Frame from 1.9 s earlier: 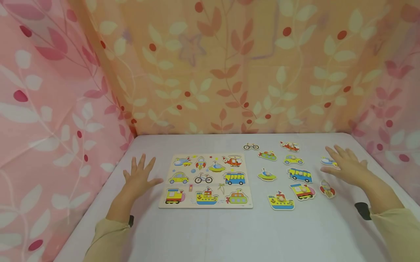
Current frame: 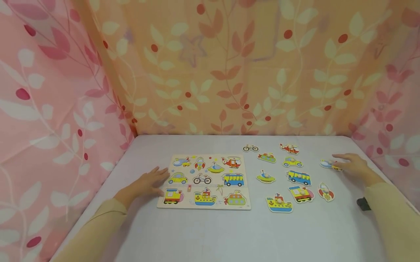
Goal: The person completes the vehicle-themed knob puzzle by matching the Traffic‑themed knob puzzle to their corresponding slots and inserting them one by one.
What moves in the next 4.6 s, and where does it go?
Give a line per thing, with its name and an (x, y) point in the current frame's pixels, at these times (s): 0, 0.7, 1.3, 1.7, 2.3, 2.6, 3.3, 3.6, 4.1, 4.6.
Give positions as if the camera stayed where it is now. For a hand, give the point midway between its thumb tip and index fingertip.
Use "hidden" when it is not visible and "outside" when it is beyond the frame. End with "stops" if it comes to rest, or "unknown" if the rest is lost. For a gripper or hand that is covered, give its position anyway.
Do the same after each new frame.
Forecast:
blue and yellow airplane puzzle piece: (331, 166) (330, 165) hidden hidden (319, 163) (311, 162) (290, 162) (279, 161) (268, 161) (255, 160)

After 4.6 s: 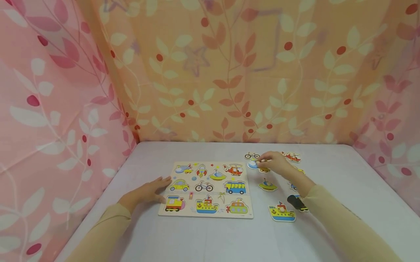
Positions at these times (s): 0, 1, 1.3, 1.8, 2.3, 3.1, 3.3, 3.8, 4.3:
blue and yellow airplane puzzle piece: (257, 167) (236, 170) (229, 169) (217, 170) (203, 170) (191, 170) (188, 170) (184, 170) hidden
right hand: (255, 164) (235, 167) (228, 167) (216, 167) (201, 167) (189, 167) (186, 167) (181, 168) unknown

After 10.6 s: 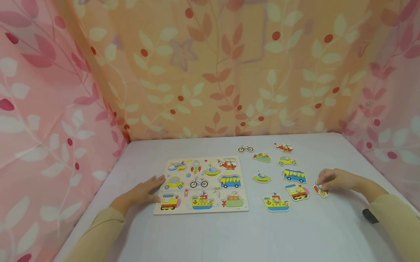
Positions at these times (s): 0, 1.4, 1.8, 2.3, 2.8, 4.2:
rocket puzzle piece: (321, 188) (308, 173) (294, 171) (274, 167) (246, 166) (205, 165)
right hand: (320, 189) (306, 172) (293, 170) (272, 166) (246, 164) (203, 164)

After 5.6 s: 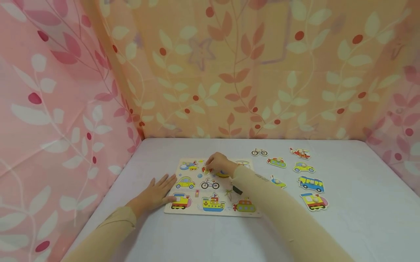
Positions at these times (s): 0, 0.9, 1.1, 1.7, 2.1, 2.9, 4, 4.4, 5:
flying saucer puzzle piece: (278, 183) (278, 183) (278, 183) (278, 183) (278, 183) (278, 183) (276, 184) (275, 182) (269, 174)
right hand: (206, 168) (233, 159) (239, 158) (254, 163) (263, 168) (276, 179) (276, 184) (276, 183) (269, 174)

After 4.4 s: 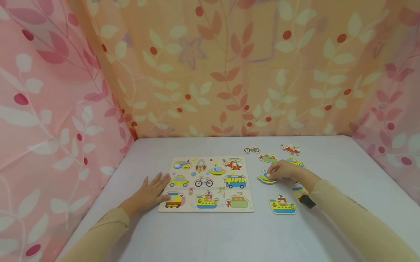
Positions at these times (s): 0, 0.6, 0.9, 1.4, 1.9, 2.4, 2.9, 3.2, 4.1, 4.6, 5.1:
flying saucer puzzle piece: (266, 178) (261, 170) (252, 168) (238, 168) (230, 167) (221, 170) (217, 171) stops
right hand: (268, 179) (261, 171) (252, 169) (238, 168) (230, 166) (222, 169) (217, 172) (217, 172) (221, 170) (240, 167) (261, 164)

